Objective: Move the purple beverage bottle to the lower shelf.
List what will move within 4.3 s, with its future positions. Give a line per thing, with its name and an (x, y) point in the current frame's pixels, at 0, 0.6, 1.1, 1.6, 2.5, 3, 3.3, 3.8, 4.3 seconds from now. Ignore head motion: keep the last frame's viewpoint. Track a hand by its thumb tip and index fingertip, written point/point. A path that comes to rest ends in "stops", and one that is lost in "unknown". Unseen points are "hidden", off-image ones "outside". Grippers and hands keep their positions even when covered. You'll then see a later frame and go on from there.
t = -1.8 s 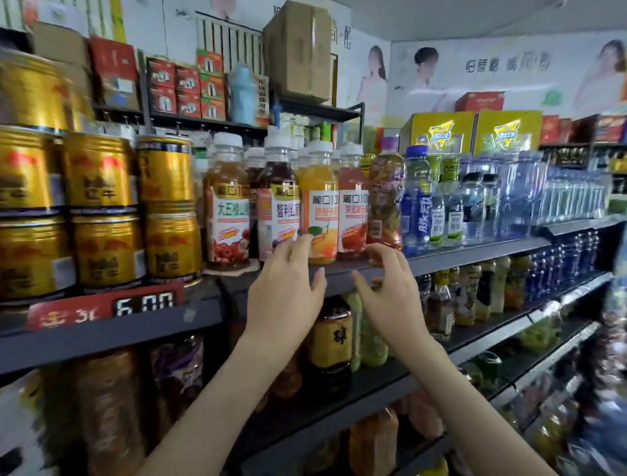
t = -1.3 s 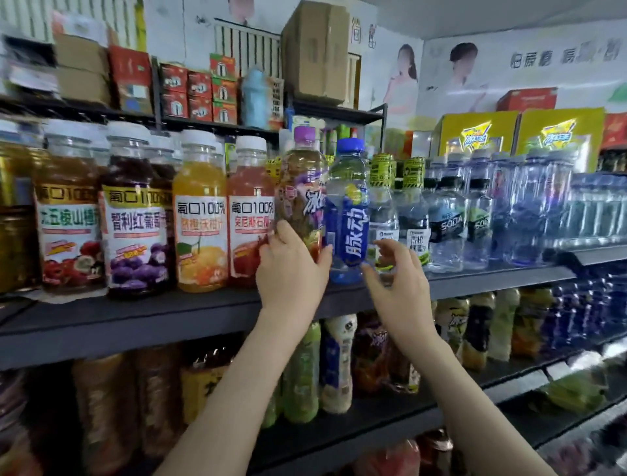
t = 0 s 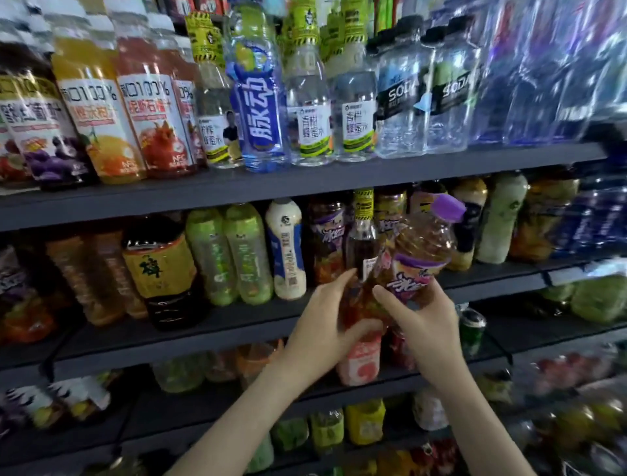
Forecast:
purple-capped iced tea bottle: (400, 265) (459, 251) (414, 243) (364, 235) (362, 245) stops
clear honey water bottle with yellow striped cap: (363, 240) (363, 232) (343, 266) (301, 272) (338, 232) (346, 151) (361, 120) (371, 100) (376, 91)
left hand: (382, 317)/(355, 266) (385, 244)/(344, 218) (376, 271)/(337, 250) (340, 284)/(294, 254) (372, 255)/(333, 187) (382, 173)/(335, 91) (395, 178)/(340, 89) (388, 148)/(348, 70) (292, 122)/(217, 43)
right hand: (374, 289)/(388, 272) (432, 270)/(442, 254) (402, 263)/(418, 239) (360, 262)/(379, 243) (339, 251)/(338, 211) (358, 168)/(335, 148) (351, 132)/(347, 124) (367, 108)/(409, 29) (365, 115)/(413, 28)

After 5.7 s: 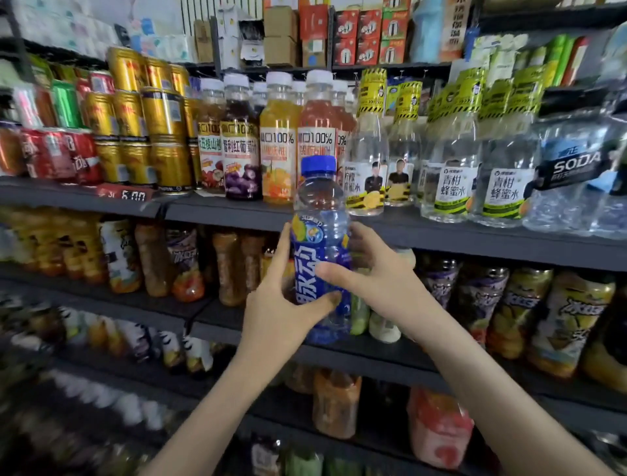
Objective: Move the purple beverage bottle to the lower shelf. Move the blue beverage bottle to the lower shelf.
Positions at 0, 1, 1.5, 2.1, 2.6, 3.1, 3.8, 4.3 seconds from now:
blue Mizone drink bottle: (321, 250) (533, 466) outside outside outside outside outside outside
left hand: (341, 298)/(291, 221) outside/(516, 394) outside outside outside outside outside outside
right hand: (314, 264)/(334, 220) (535, 475)/(557, 410) outside outside outside outside outside outside

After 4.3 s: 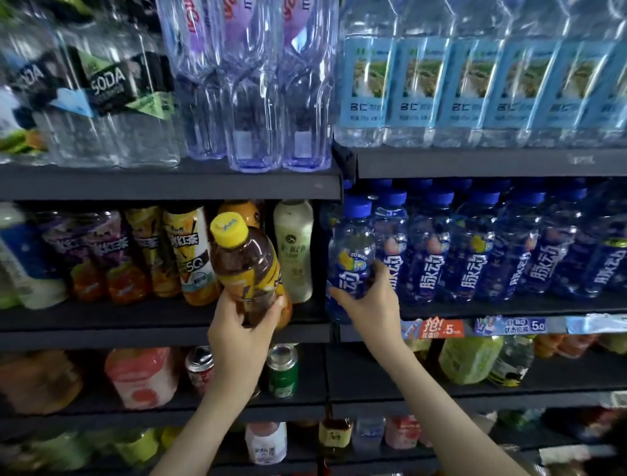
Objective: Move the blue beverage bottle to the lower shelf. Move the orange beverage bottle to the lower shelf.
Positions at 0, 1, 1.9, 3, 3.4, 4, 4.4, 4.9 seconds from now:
yellow-capped iced tea bottle: (249, 272) (262, 323) (218, 280) (85, 280) (39, 275) (26, 287) outside (57, 285)
white bottle with blue label: (27, 257) (27, 257) (27, 257) (27, 257) (28, 246) outside outside (11, 249)
left hand: (280, 302)/(258, 292) (285, 353)/(269, 334) (186, 281)/(165, 254) (8, 301)/outside (52, 276)/(13, 258) outside outside (26, 285)/(5, 263)
right hand: (331, 287)/(369, 258) (282, 319)/(297, 294) (201, 304)/(215, 293) (78, 313)/(91, 291) (27, 298)/(46, 286) (18, 307)/(34, 295) outside/(4, 291) (49, 307)/(64, 296)

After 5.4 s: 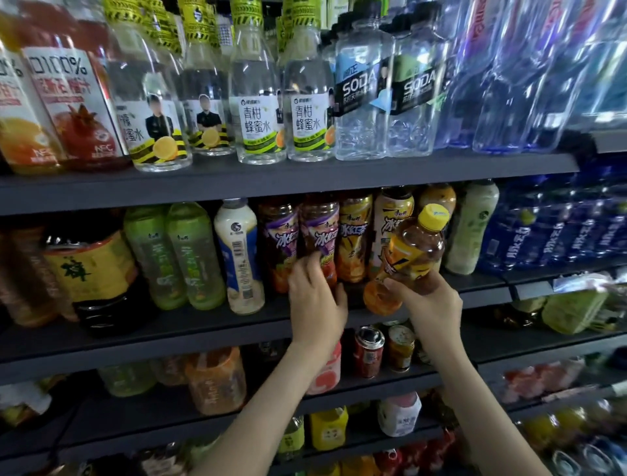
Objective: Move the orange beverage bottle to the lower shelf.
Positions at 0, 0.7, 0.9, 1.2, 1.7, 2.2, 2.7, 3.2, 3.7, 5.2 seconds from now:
yellow-capped iced tea bottle: (408, 259) (475, 248) (482, 246) (486, 246) (459, 248) (399, 234) (390, 233) stops
white-capped iced tea bottle with yellow-white label: (391, 224) (391, 224) (393, 228) (385, 245) (379, 259) (347, 259) (369, 272) (485, 261) (534, 260) (418, 230)
orange milk tea bottle with navy label: (438, 199) (438, 199) (438, 199) (438, 199) (438, 199) (438, 199) (438, 199) (438, 199) (443, 223) (404, 265)
left hand: (340, 288)/(318, 253) (406, 254)/(368, 227) (408, 252)/(370, 232) (412, 270)/(386, 255) (408, 277)/(383, 262) (372, 284)/(357, 264) (394, 296)/(373, 272) (477, 288)/(453, 251) (451, 255)/(420, 216) (408, 299)/(369, 250)
right hand: (388, 279)/(397, 270) (454, 268)/(463, 256) (462, 267)/(468, 259) (464, 269)/(470, 259) (443, 273)/(450, 254) (393, 247)/(404, 234) (405, 246)/(408, 233) (474, 275)/(489, 258) (520, 269)/(533, 260) (421, 233)/(422, 219)

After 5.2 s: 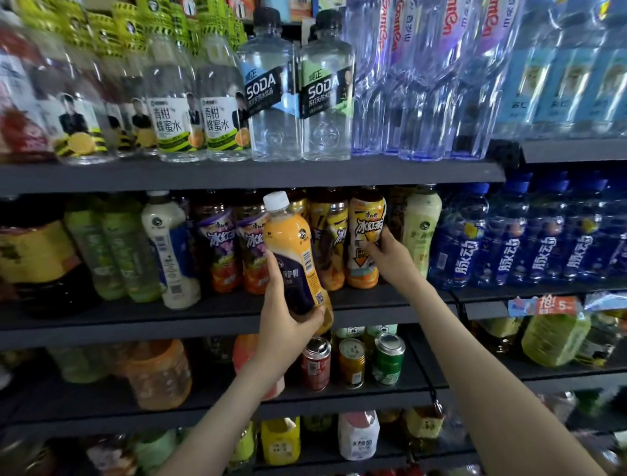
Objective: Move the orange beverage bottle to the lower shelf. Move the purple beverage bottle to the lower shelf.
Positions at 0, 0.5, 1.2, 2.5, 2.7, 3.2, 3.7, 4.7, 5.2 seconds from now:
orange milk tea bottle with navy label: (296, 265) (291, 303) (37, 370) outside outside outside outside outside outside
left hand: (323, 305)/(265, 249) (315, 337)/(264, 265) (41, 409)/(15, 328) outside outside outside outside outside outside
right hand: (360, 241)/(369, 228) (284, 305)/(303, 278) (50, 360)/(61, 347) outside outside outside outside outside outside

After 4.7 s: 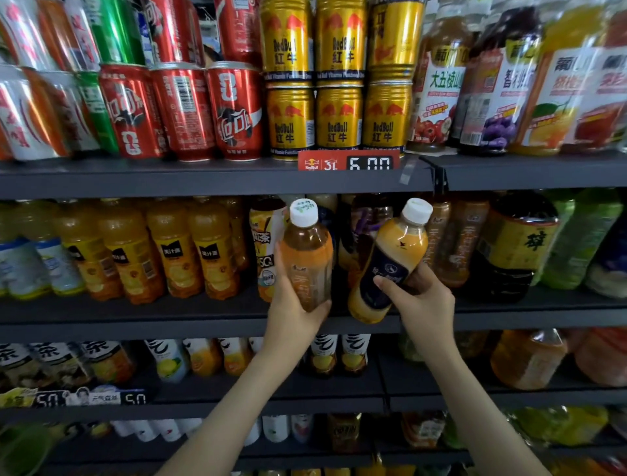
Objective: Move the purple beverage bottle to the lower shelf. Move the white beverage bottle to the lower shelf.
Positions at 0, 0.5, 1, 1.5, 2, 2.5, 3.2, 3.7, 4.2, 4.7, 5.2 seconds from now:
orange milk tea bottle with navy label: (390, 262) (422, 259) (444, 259) (458, 267) (382, 249) (361, 245) stops
amber tea bottle with white cap: (307, 260) (327, 239) (345, 235) stops
purple-capped iced tea bottle: (368, 231) (368, 231) (368, 231) (373, 241) (310, 259) (312, 256) (486, 284) outside outside (556, 251) (550, 252)
large dark bottle with yellow label: (516, 245) (516, 245) (516, 245) (516, 245) (516, 245) (516, 245) (516, 245) (516, 245) (512, 244) (473, 280) (476, 266)
left hand: (331, 298)/(278, 242) (342, 277)/(296, 229) (375, 273)/(347, 242) (390, 273)/(356, 227) (334, 294)/(280, 254) (330, 296)/(281, 244) (496, 330)/(477, 250) (565, 273)/(520, 229) (545, 266)/(495, 244) (513, 311)/(449, 283) (508, 302)/(454, 269)
right hand: (379, 278)/(389, 262) (410, 273)/(422, 255) (431, 271)/(442, 258) (442, 282)/(457, 263) (373, 263)/(387, 238) (353, 252)/(366, 232) (472, 299)/(503, 247) outside outside (553, 265)/(587, 224) (547, 266)/(570, 234)

